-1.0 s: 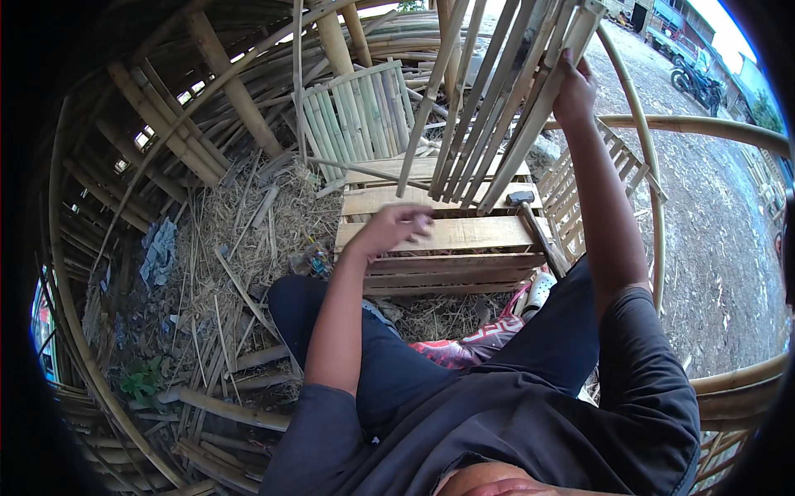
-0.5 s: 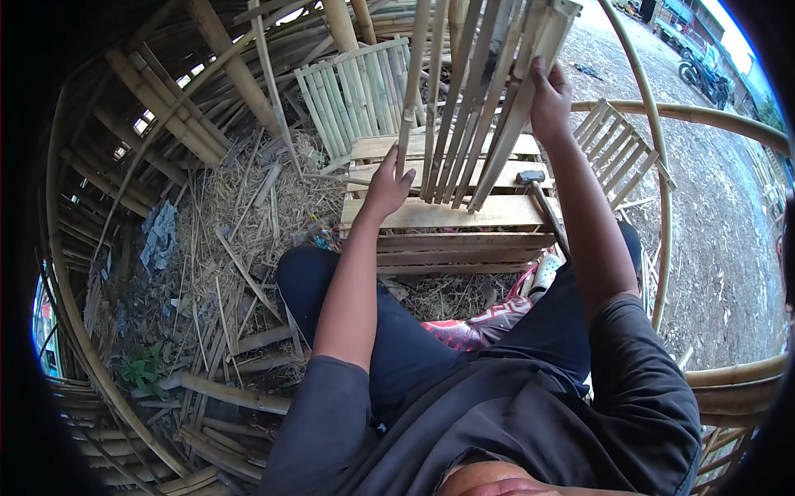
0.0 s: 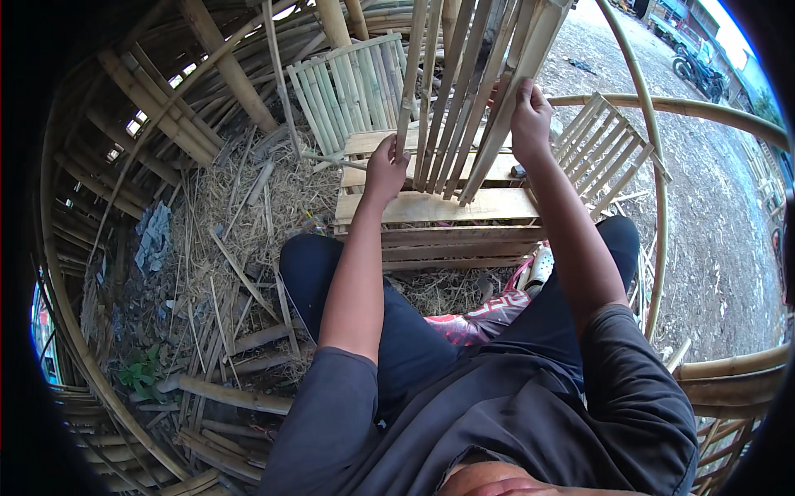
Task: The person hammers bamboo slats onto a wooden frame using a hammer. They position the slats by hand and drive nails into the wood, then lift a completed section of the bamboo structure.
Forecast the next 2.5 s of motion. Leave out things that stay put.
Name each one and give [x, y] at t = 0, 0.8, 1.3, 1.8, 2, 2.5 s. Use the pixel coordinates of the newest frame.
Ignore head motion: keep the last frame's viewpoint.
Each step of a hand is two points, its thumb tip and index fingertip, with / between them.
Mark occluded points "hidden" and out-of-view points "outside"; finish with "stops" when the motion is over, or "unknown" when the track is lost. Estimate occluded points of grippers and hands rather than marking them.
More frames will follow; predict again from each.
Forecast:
bamboo slat panel: [470, 81] [465, 92] [416, 87] [395, 89] [376, 85] [370, 85]
left hand: [409, 154]/[399, 135] [437, 160]/[430, 146] [417, 148]/[409, 137] [410, 133]/[396, 119] [402, 122]/[388, 110] [388, 107]/[374, 102]
right hand: [523, 77]/[501, 80] [532, 62]/[511, 62] [501, 115]/[511, 124] [430, 189]/[425, 194] [434, 179]/[428, 175] [442, 156]/[437, 152]

